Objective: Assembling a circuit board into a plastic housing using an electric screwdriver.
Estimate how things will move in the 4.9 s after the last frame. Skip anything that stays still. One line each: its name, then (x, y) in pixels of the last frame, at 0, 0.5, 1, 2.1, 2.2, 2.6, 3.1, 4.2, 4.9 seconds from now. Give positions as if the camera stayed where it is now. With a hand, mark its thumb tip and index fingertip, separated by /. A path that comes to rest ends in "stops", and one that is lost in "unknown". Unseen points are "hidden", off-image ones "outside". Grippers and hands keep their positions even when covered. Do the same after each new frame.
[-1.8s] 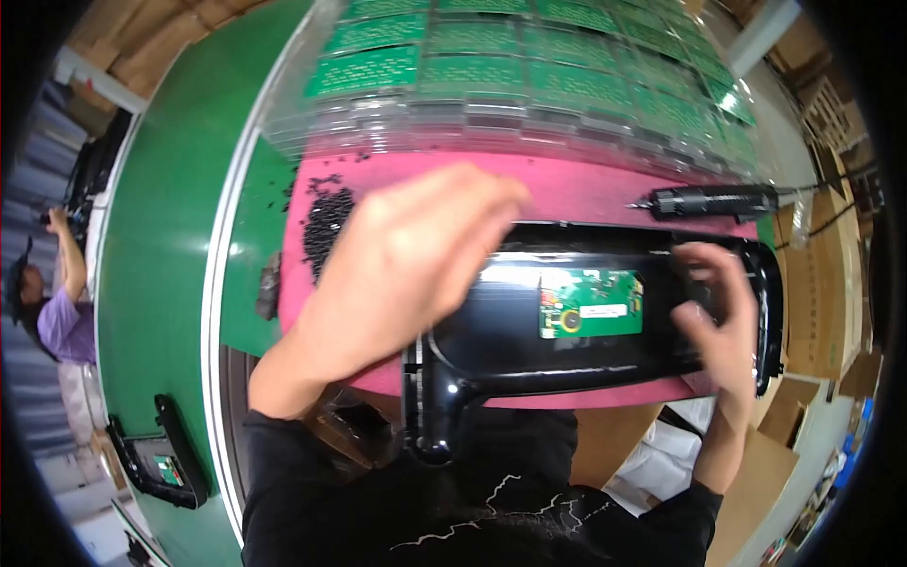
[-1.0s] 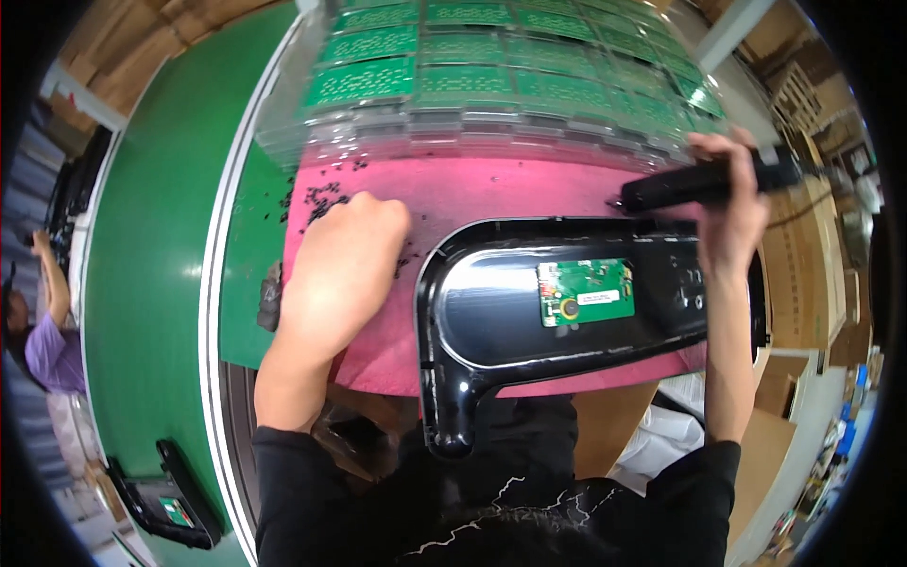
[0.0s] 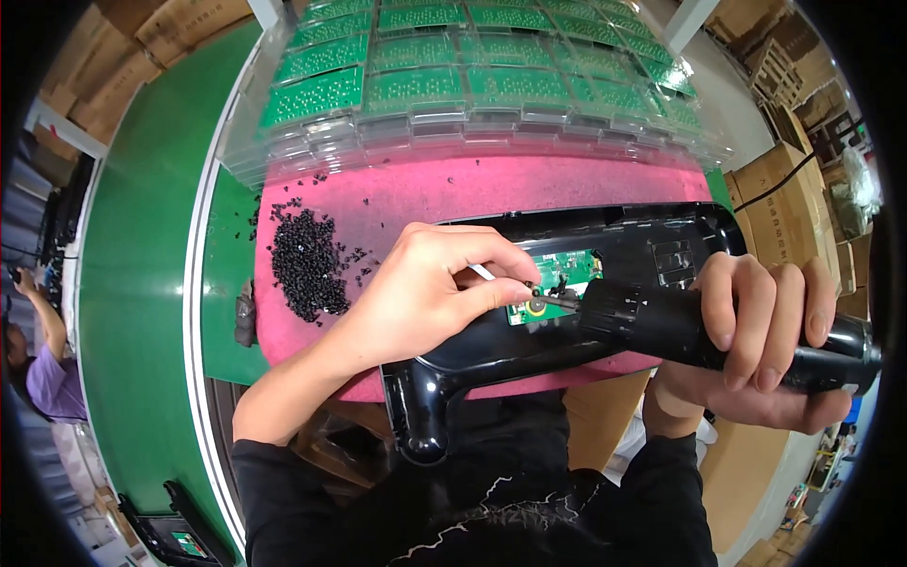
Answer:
black electric screwdriver: (723, 333) (715, 346) (731, 252) (728, 245) (736, 281) (718, 322) (707, 297) (708, 296) (706, 319)
small black screws: (534, 292) (536, 292) hidden hidden hidden (547, 311) hidden (533, 295) hidden
left hand: (519, 291)/(527, 277) (519, 301)/(523, 281) (497, 290)/(493, 283) (484, 296)/(514, 277) (508, 294)/(528, 277) (535, 319)/(545, 291) (515, 293)/(527, 261) (522, 308)/(540, 257) (509, 271)/(512, 269)
right hand: (827, 419)/(814, 328) (794, 464)/(786, 351) (816, 273)/(738, 202) (793, 253)/(722, 201) (835, 304)/(784, 244) (839, 364)/(804, 292) (817, 372)/(752, 255) (826, 330)/(757, 260) (787, 393)/(698, 282)

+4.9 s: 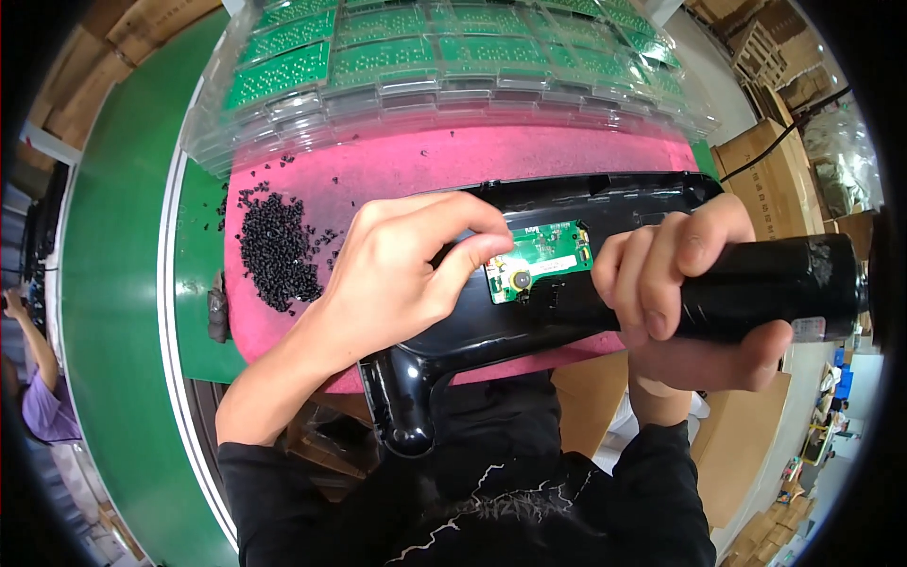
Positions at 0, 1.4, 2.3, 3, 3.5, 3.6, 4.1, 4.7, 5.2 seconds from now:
black electric screwdriver: (701, 292) (742, 281) (710, 202) (676, 165) (653, 144) stops
black plastic housing: (539, 274) (539, 274) (541, 269) (547, 172) hidden hidden hidden hidden hidden
black plastic housing: hidden hidden hidden hidden (658, 372) (658, 372) (658, 372) (654, 375) (730, 386)
green circuit board: (539, 261) (539, 261) (538, 261) (417, 255) hidden hidden hidden hidden hidden
left hand: (489, 245)/(492, 243) (516, 300)/(530, 243) (444, 230)/(448, 180) (242, 322)/(212, 283) (96, 390)/(90, 369) (89, 376)/(83, 348) (65, 301)/(70, 278) (102, 272)/(96, 248) (142, 225)/(143, 200)
right hand: (802, 374)/(702, 251) (831, 353)/(756, 238) (759, 162)/(702, 147) (782, 327)/(795, 328) (634, 392)/(638, 417) (633, 391)/(631, 417) (639, 409)/(656, 411) (613, 372)/(626, 370) (725, 385)/(735, 385)

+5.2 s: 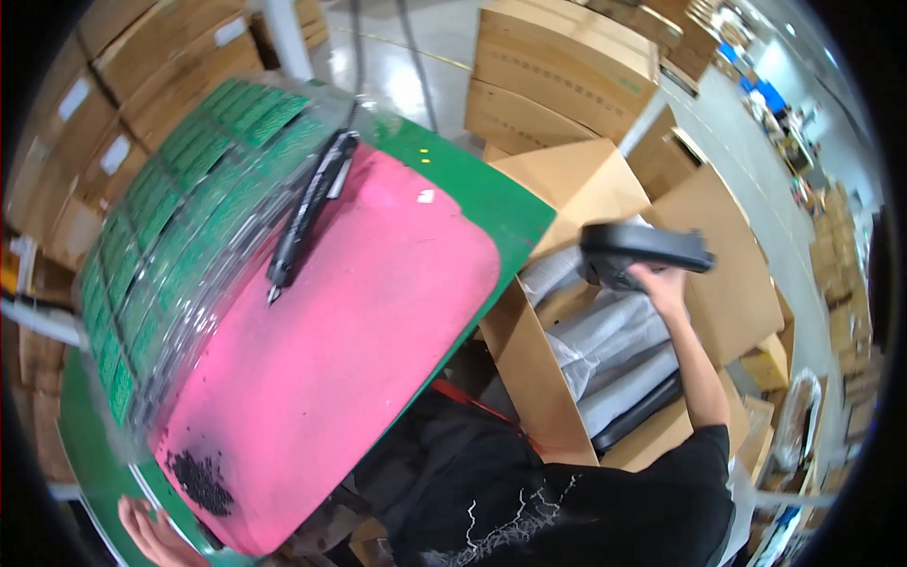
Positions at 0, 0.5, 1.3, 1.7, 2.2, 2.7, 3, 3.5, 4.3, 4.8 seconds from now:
black plastic housing: (641, 252) (415, 327) (303, 391) (292, 409) stops
green circuit board: hidden hidden (201, 167) (113, 320) (279, 461) (296, 438) (285, 415) (281, 410) (282, 412) (256, 416)
left hand: (138, 514)/(129, 501) (254, 415)/(231, 384) (235, 403)/(227, 388) (198, 405)/(135, 372) (284, 479)/(289, 435) (304, 483)/(268, 418) (293, 466)/(257, 411) (294, 461)/(252, 412) (293, 465)/(251, 414) (241, 448)/(213, 416)
right hand: (625, 266)/(640, 251) (415, 449)/(404, 443) (255, 158)/(218, 140) (205, 342)/(139, 288) (311, 418)/(281, 400) (342, 389)/(330, 367) (351, 401)/(305, 356) (343, 389)/(293, 355) unknown

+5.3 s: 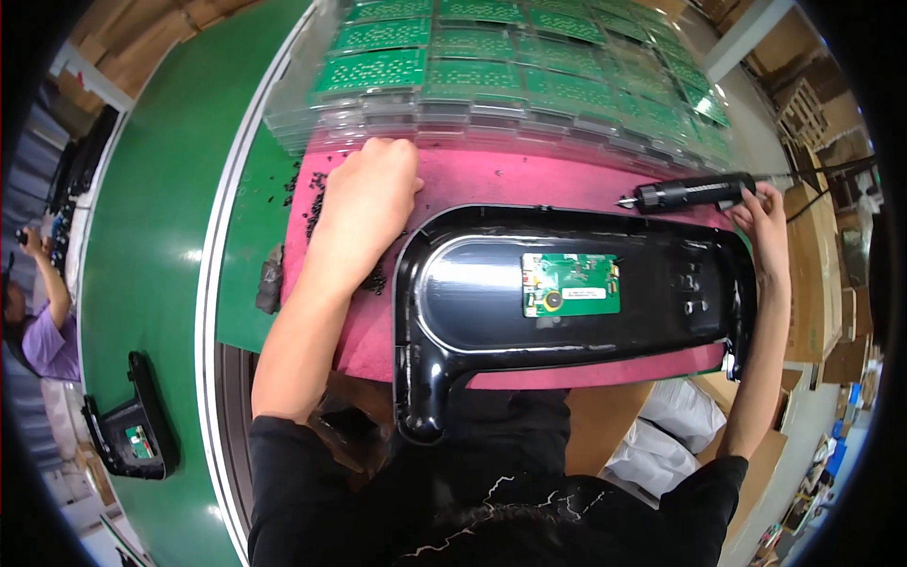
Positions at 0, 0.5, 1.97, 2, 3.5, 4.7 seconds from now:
black electric screwdriver: (692, 193) (638, 103) (745, 271) (746, 266) (717, 302) (681, 224)
left hand: (413, 180)/(397, 176) (487, 171)/(472, 165) (523, 250)/(529, 235) (526, 244)/(530, 231) (541, 300)/(541, 276) (513, 253)/(499, 242)
right hand: (749, 190)/(751, 183) (634, 115)/(656, 85) (841, 307)/(780, 215) (836, 300)/(776, 209) (830, 381)/(804, 277) (721, 229)/(637, 175)

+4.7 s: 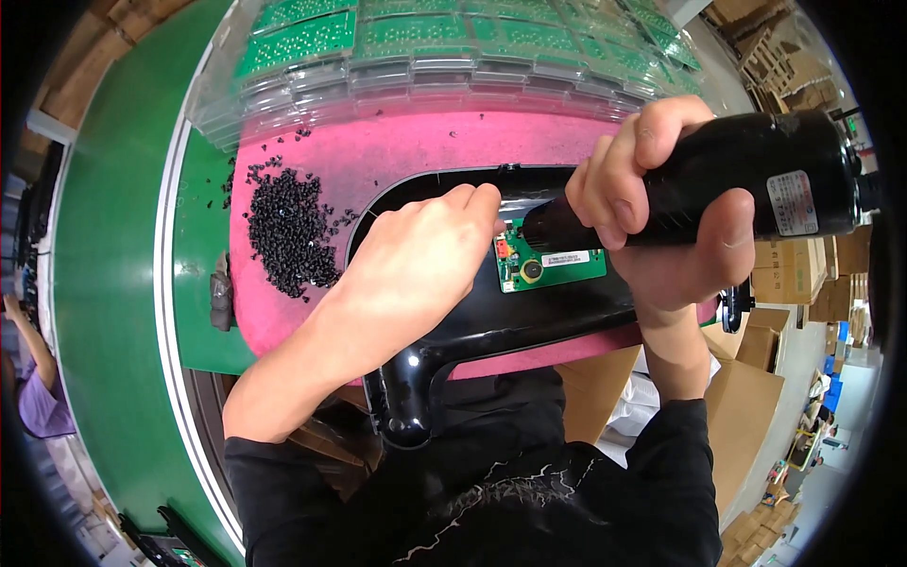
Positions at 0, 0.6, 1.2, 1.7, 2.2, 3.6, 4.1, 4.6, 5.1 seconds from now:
black electric screwdriver: (694, 191) (697, 205) (712, 276) (748, 240) (734, 236) (690, 272) (712, 298) (707, 292) (696, 268)
small black screws: hidden hidden (534, 258) hidden hidden (510, 254) (528, 257) hidden hidden
left hand: (491, 230)/(474, 219) (505, 251)/(490, 231) (527, 269)/(521, 248) (490, 324)/(512, 292) (487, 304)/(502, 253) (493, 266)/(490, 244) (517, 267)/(511, 253) (523, 275)/(516, 260) (507, 256)/(499, 241)
right hand: (763, 210)/(640, 134) (819, 249)/(685, 145) (848, 394)/(820, 264) (822, 274)/(740, 197) (796, 265)/(711, 196) (798, 380)/(741, 248) (836, 395)/(805, 281) (807, 407)/(741, 263) (739, 402)/(623, 241)

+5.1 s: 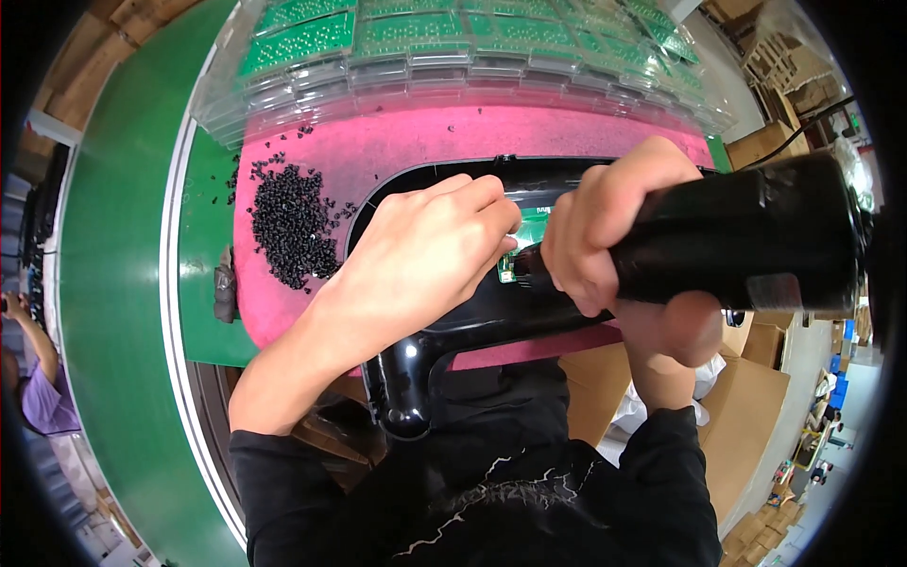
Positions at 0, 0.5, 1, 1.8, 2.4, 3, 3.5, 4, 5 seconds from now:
black electric screwdriver: (687, 245) (659, 188) (651, 110) (651, 110) (651, 110) (651, 110) (651, 110) (651, 110) hidden
black plastic housing: (541, 258) (539, 256) (569, 243) hidden hidden hidden (84, 335) stops
black plastic housing: hidden hidden hidden (616, 475) (620, 471) (665, 465) (690, 347) (583, 261) (512, 212)
green circuit board: (531, 238) (533, 244) (507, 247) hidden hidden hidden (89, 347) stops
left hand: (499, 242)/(491, 226) (470, 191)/(478, 144) (437, 198)/(413, 188) (345, 237)/(325, 187) (201, 256)/(172, 218) (585, 430)/(626, 356) (545, 393)/(548, 293) (440, 237)/(451, 178) (503, 182)/(488, 55)
right hand: (721, 335)/(596, 204) (723, 150)/(655, 133) (789, 314)/(799, 293) (629, 392)/(610, 411) (610, 452)/(608, 476) (700, 471)/(698, 460) (695, 393)/(714, 362) (705, 106)/(714, 79) (638, 86)/outside

